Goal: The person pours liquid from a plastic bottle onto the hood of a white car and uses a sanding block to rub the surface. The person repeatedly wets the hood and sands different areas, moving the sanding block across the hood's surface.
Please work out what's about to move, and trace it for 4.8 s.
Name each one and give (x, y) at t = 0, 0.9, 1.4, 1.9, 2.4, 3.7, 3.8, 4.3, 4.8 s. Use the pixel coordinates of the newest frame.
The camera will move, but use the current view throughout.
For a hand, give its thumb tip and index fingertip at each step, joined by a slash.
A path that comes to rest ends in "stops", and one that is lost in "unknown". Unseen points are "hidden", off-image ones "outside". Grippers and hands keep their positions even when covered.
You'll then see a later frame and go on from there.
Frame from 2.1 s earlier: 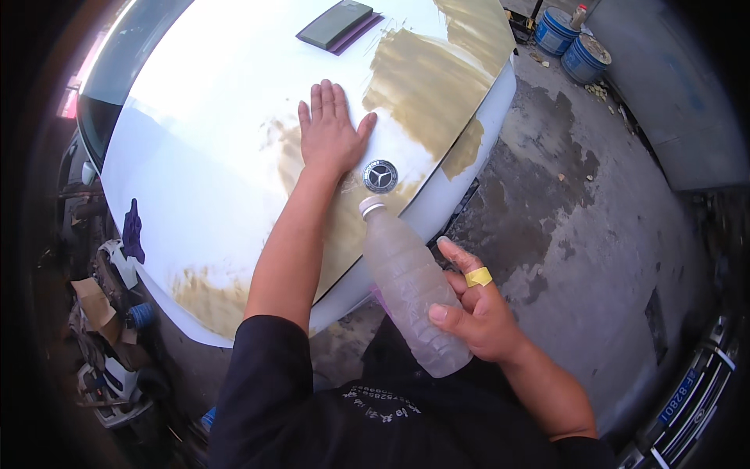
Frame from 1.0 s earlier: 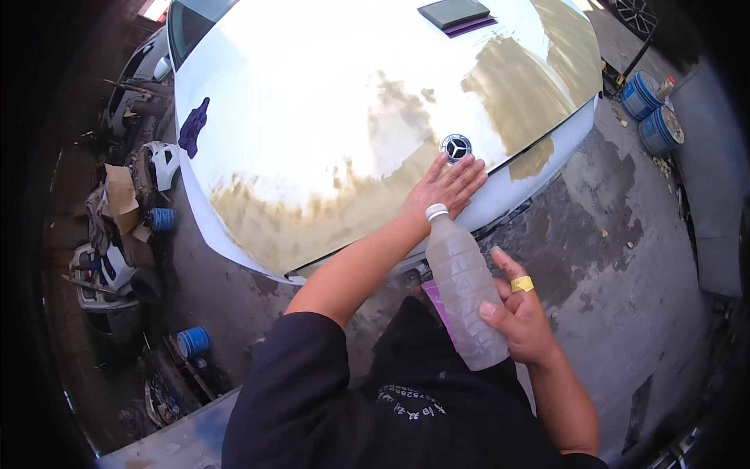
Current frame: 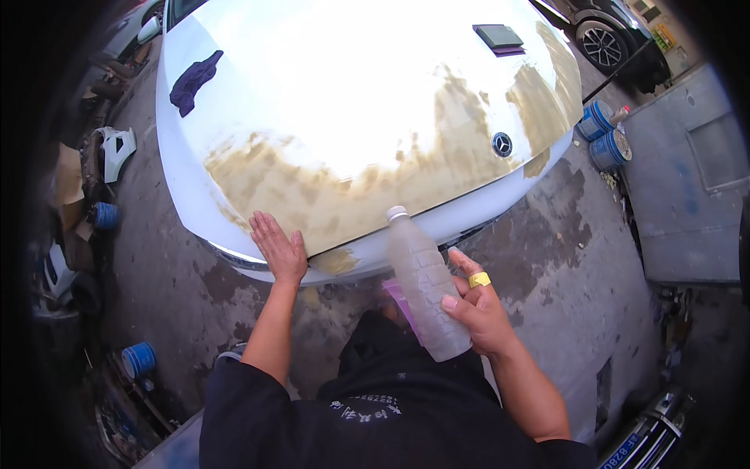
clear plastic bottle: (427, 287) (361, 387) (262, 435) (227, 425) (238, 388) (238, 389) (240, 381) (258, 365) hidden
white bottle cap: (396, 213) (323, 339) (224, 411) (195, 400) (240, 373) hidden hidden (284, 366) (317, 385)
purple sandpaper strip: (400, 303) (385, 369) (270, 390) (286, 319) (348, 128) stops
left hand: (297, 231)/(266, 213) (363, 388)/(365, 353) (264, 450)/(259, 411) (228, 437)/(226, 405) (253, 396)/(225, 383) (242, 390)/(235, 385) (244, 380)/(237, 377) (265, 366)/(259, 370) (279, 368)/(276, 369)
right hand: (444, 300)/(452, 254) (380, 402)/(382, 364) (282, 419)/(269, 383) (282, 345)/(285, 310) (222, 358)/(217, 329) (248, 388)/(237, 377) (264, 382)/(256, 369) (282, 370)/(282, 357) (315, 388)/(317, 377)

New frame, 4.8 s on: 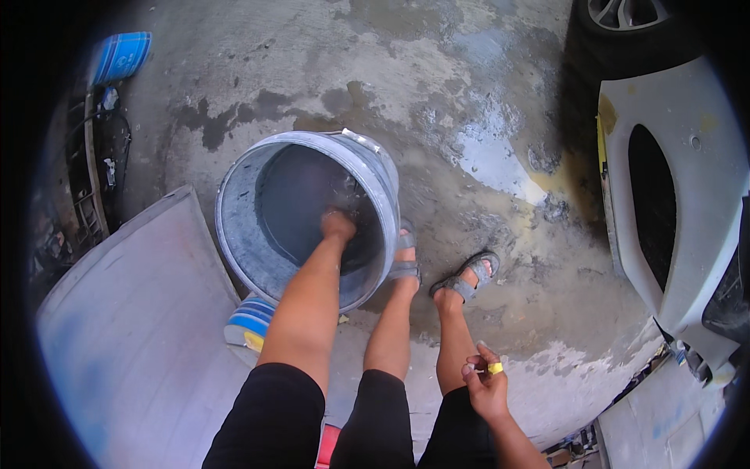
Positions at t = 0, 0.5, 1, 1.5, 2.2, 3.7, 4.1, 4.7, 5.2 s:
clear plastic bottle: hidden hidden hidden hidden (341, 193) outside outside outside (674, 455)
left hand: (351, 219)/(341, 214) (332, 221)/(326, 214) (344, 211)/(336, 204) (343, 207)/(331, 199) (354, 204)/(332, 189) unknown
right hand: (465, 371)/(476, 347) (449, 388)/(459, 371) (452, 386)/(462, 371) (452, 385)/(462, 367) (458, 381)/(467, 363) unknown

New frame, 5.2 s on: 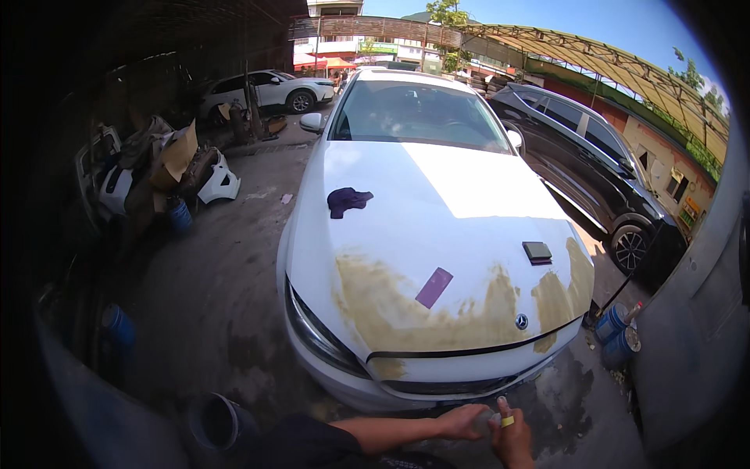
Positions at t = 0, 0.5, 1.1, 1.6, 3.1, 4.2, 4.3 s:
clear plastic bottle: (484, 421) hidden hidden hidden (456, 267) (448, 264) (455, 262)
left hand: (479, 437)/(489, 408) (419, 398)/(414, 400) (439, 435)/(442, 421) outside (468, 270)/(449, 264) (451, 268)/(430, 251) (456, 264)/(437, 247)
right hand: (489, 425)/(498, 403) (530, 448)/(541, 428) outside/(558, 457) outside/(555, 468) (555, 298)/(556, 280) (536, 258)/(525, 237) (536, 258)/(524, 236)

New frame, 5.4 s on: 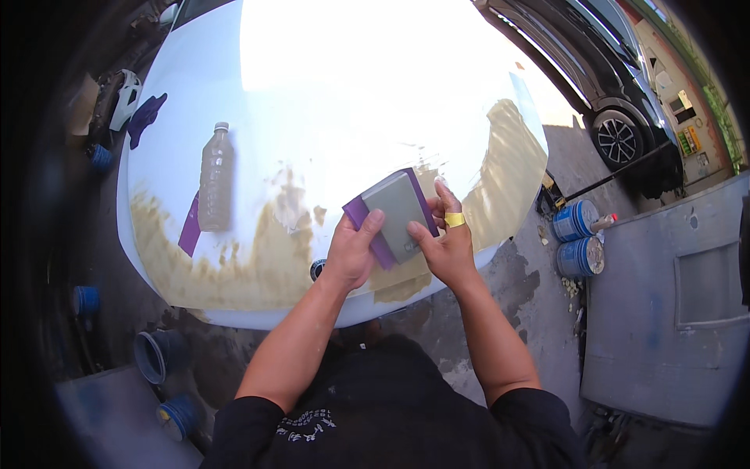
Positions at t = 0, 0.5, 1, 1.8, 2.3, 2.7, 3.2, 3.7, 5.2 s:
gray sanding block with purple sandpaper: (393, 217) (385, 290) (439, 369) (459, 392) (461, 391) (458, 392) (456, 393) (448, 385) (420, 346)
left hand: (377, 210)/(383, 195) (377, 291)/(393, 271) (430, 360)/(446, 342) (453, 390)/(463, 369) (445, 379)/(467, 365) (437, 378)/(463, 363) (451, 400)/(461, 368) (443, 385)/(451, 361) (190, 202)/(194, 177)
right hand: (410, 229)/(434, 184) (384, 317)/(420, 281) (476, 356)/(497, 329) (473, 394)/(512, 375) (441, 402)/(493, 386) (439, 404)/(492, 394) (435, 405)/(492, 394) (459, 390)/(493, 365) (411, 356)/(443, 328)

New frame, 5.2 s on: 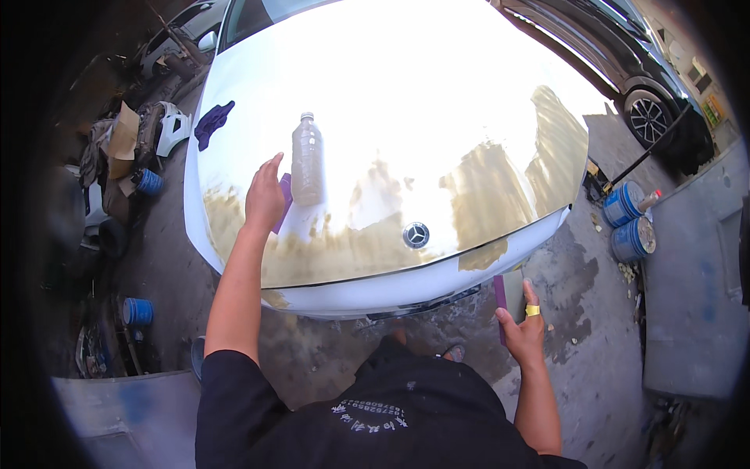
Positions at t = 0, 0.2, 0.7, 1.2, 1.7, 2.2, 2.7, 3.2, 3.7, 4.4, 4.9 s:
clear plastic bottle: (307, 161) (307, 161) (319, 151) (367, 139) (364, 138) (366, 138) (369, 138) (367, 138) (371, 139) stops
white bottle cap: (307, 116) (307, 116) (317, 101) (418, 166) (419, 156) (421, 160) (423, 164) (420, 168) (420, 170) stops
gray sanding block with purple sandpaper: (510, 299) (500, 286) (482, 239) (461, 191) (465, 171) (459, 149) (460, 157) (459, 183) (464, 205) (478, 206) (482, 220)
left hand: (283, 180)/(289, 157) (288, 171)/(316, 145) (312, 145)/(324, 127) (373, 141)/(370, 130) (364, 138)/(369, 129) (368, 137)/(368, 127) (370, 138)/(370, 131) (371, 136)/(374, 132) (371, 136)/(374, 133) (361, 132)/(368, 129) (366, 128)/(373, 125)
right hand: (502, 311)/(528, 281) (490, 296)/(519, 269) (472, 253)/(498, 228) (452, 207)/(475, 178) (456, 192)/(460, 164) (452, 173)/(456, 145) (448, 182)/(454, 153) (453, 205)/(462, 173) (455, 224)/(466, 192) (468, 221)/(483, 191) (470, 232)/(493, 207)

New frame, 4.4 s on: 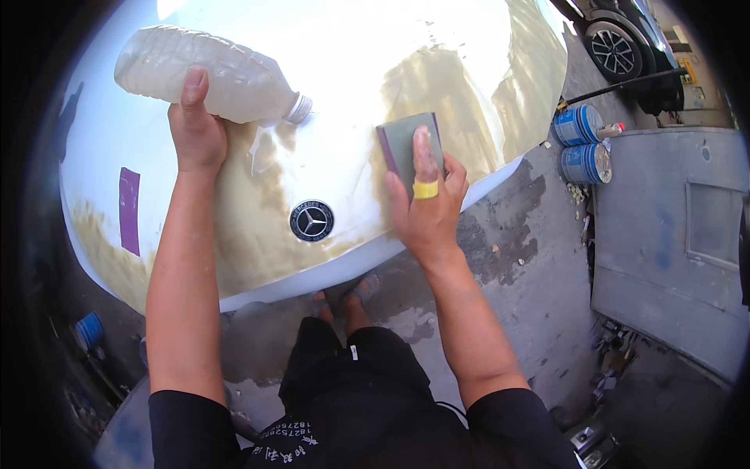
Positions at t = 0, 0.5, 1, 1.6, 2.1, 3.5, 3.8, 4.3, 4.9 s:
clear plastic bottle: (211, 77) (217, 71) (219, 71) (225, 67) (218, 65) (201, 71) (210, 65) (210, 65) (212, 58)
white bottle cap: (300, 110) (302, 106) (297, 102) (300, 101) (294, 99) (267, 96) (280, 91) (280, 92) (279, 82)
gray sanding block with purple sandpaper: (411, 152) (419, 175) (425, 188) (505, 152) (506, 159) (366, 243) (502, 165) (518, 155) (490, 179)
left hand: (188, 70)/(215, 54) (195, 60)/(222, 46) (196, 55)/(221, 43) (197, 58)/(220, 41) (196, 56)/(221, 40) (185, 58)/(205, 41) (193, 52)/(216, 37) (191, 56)/(213, 41) (194, 41)/(218, 33)
right hand: (394, 175)/(422, 130) (400, 193)/(438, 156) (404, 200)/(449, 171) (474, 160)/(516, 146) (479, 166)/(523, 154) (334, 256)/(388, 238) (474, 170)/(516, 156) (486, 161)/(518, 147) (457, 185)/(496, 171)

